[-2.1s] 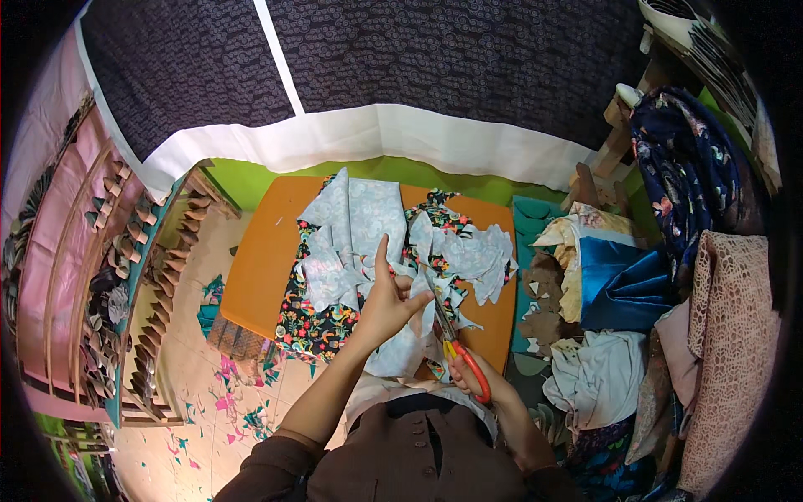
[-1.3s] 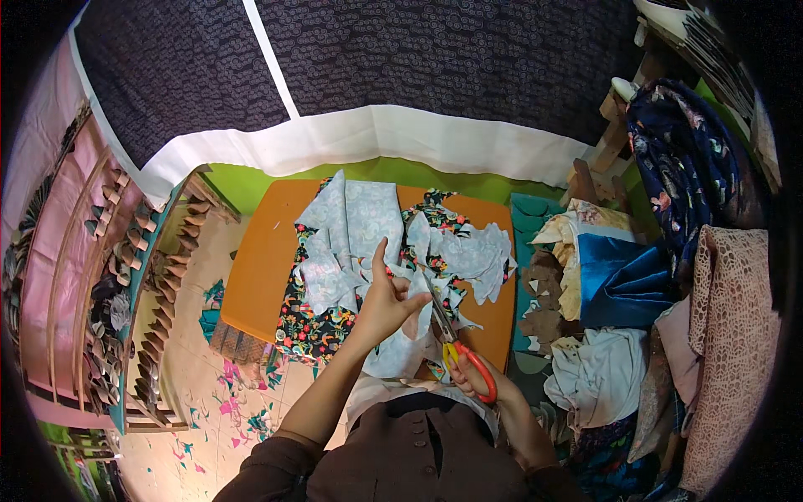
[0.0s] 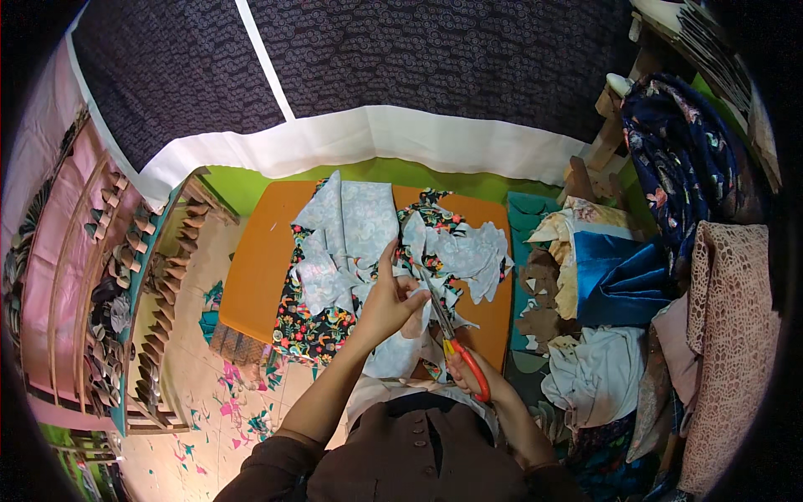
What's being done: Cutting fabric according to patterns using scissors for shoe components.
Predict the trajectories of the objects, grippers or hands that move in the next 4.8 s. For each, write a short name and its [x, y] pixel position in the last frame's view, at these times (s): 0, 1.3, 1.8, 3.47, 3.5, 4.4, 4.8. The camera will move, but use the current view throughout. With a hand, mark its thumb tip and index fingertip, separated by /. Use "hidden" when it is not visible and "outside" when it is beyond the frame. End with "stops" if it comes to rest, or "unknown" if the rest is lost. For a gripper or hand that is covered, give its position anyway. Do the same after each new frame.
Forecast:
red and yellow handled scissors: [449, 339] [438, 342] [445, 318] stops
small pale cut fabric piece: hidden [397, 310] [386, 288] [444, 266] [448, 261] [450, 249] [450, 249]
left hand: [427, 295]/[394, 245] [406, 317]/[379, 257] [392, 285]/[384, 268] [428, 267]/[434, 265] [429, 264]/[434, 262] [402, 301]/[404, 280] [360, 306]/[357, 280]
right hand: [453, 352]/[452, 365] [445, 354]/[444, 367] [440, 331]/[463, 323] [466, 271]/[464, 263] [469, 266]/[468, 257] [412, 296]/[401, 290] [366, 271]/[386, 254]

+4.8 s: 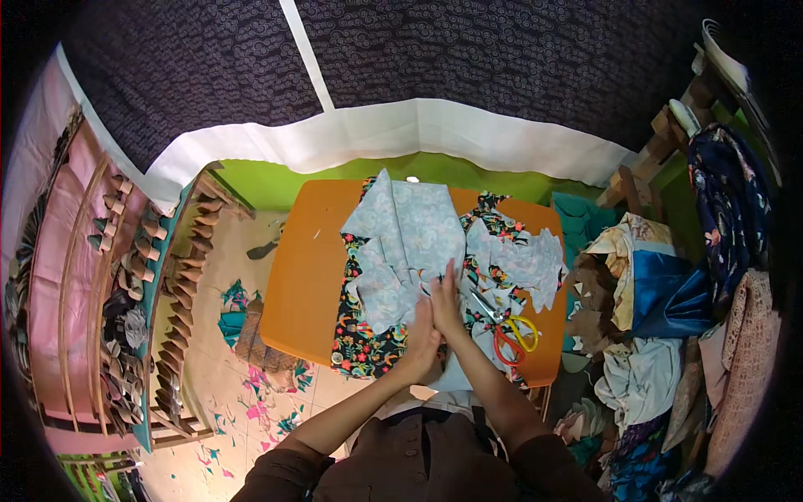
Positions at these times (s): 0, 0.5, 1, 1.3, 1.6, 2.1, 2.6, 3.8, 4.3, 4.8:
large floral fabric with pale reverse side: [404, 270] [408, 266] [406, 270] [401, 271] [397, 271] [402, 270] [404, 266] [401, 275] [407, 279] [407, 288]
left hand: [437, 329]/[425, 298] [370, 323]/[371, 296] [363, 318]/[361, 296] [368, 312]/[377, 313] [360, 291]/[377, 301] [362, 284]/[386, 286] [365, 266]/[379, 270] [396, 334]/[391, 303] [478, 350]/[482, 329] [427, 356]/[420, 343]
right hand: [430, 285]/[446, 265] [389, 328]/[384, 307] [392, 314]/[388, 303] [395, 287]/[388, 291] [377, 326]/[374, 312] [409, 312]/[408, 302] [414, 299]/[408, 290] [469, 337]/[469, 323] [506, 338]/[511, 318] [507, 338]/[521, 308]

